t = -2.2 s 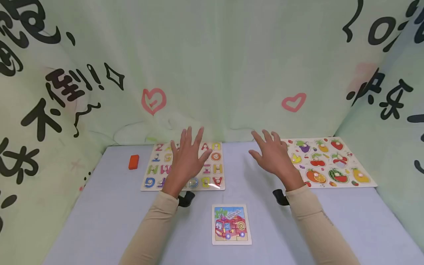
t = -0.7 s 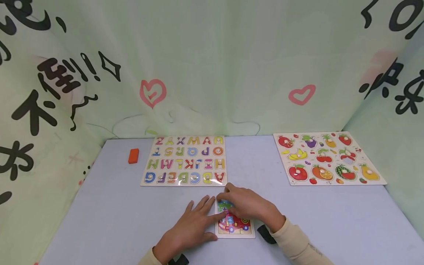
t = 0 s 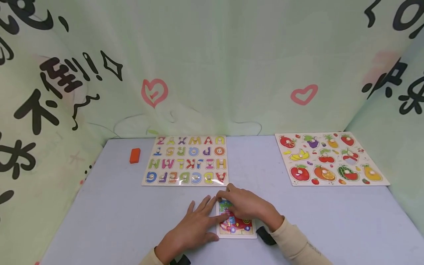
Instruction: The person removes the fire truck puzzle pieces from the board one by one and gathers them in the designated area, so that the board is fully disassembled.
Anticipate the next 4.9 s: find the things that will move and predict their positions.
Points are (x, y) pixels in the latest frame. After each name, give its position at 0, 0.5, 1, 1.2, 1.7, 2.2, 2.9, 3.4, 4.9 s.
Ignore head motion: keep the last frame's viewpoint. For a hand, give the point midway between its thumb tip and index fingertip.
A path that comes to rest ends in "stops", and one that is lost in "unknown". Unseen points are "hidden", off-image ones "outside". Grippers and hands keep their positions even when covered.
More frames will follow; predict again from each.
jigsaw corner piece with green tree: (223, 205) (223, 205) (224, 205) (224, 205) (224, 204) (242, 191) (253, 186) stops
right hand: (228, 204) (229, 203) (227, 205) (227, 205) (226, 203) (244, 190) (255, 185) (255, 185) (230, 207)

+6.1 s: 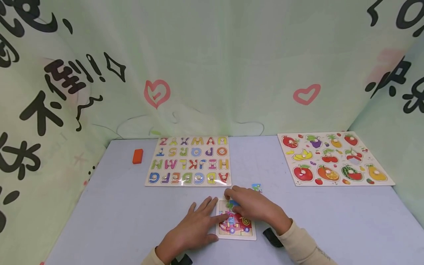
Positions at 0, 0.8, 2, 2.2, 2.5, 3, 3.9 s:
jigsaw edge piece with sky, leaves and ladder: (233, 205) (232, 205) (263, 187) (267, 188) stops
right hand: (234, 204) (234, 205) (266, 187) stops

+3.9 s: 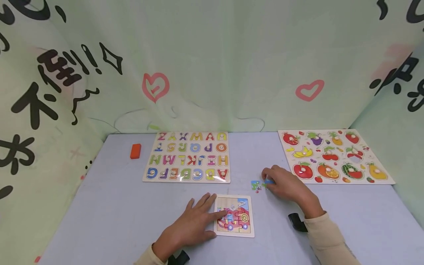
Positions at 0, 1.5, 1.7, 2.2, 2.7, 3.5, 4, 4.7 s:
jigsaw corner piece with sky and ladder tip: (243, 202) (242, 203) (243, 202) (243, 202) (243, 202) (282, 180) (284, 183) (283, 183)
right hand: (268, 182) (244, 203) (245, 201) (243, 201) (242, 202) (281, 181) (283, 185) (282, 185)

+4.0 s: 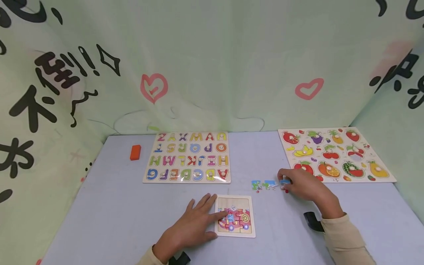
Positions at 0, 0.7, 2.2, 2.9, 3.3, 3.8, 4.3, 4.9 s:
right hand: (284, 185) (282, 185) (283, 185) (244, 202) (230, 214) (229, 214) (227, 212) (227, 210)

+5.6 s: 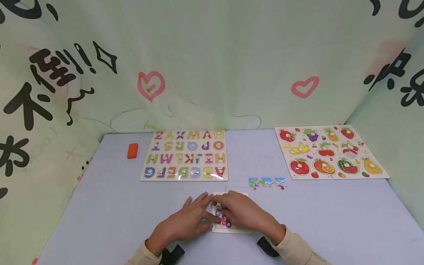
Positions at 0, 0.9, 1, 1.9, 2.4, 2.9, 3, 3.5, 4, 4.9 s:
jigsaw piece with fire truck windshield: (219, 210) (242, 192) (247, 190) (256, 195) stops
right hand: (222, 206) (242, 191) (247, 190) (256, 194) stops

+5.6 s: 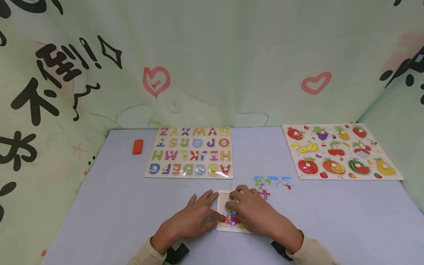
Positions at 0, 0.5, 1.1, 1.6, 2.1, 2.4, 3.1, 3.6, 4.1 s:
jigsaw piece with red truck body and blue window: (234, 213) (234, 213) (235, 212) (235, 211) (235, 211) (235, 210) (251, 192) (271, 188) (277, 191)
right hand: (237, 210) (239, 210) (238, 209) (236, 208) (236, 207) (234, 208) (251, 195) (269, 190) (275, 192)

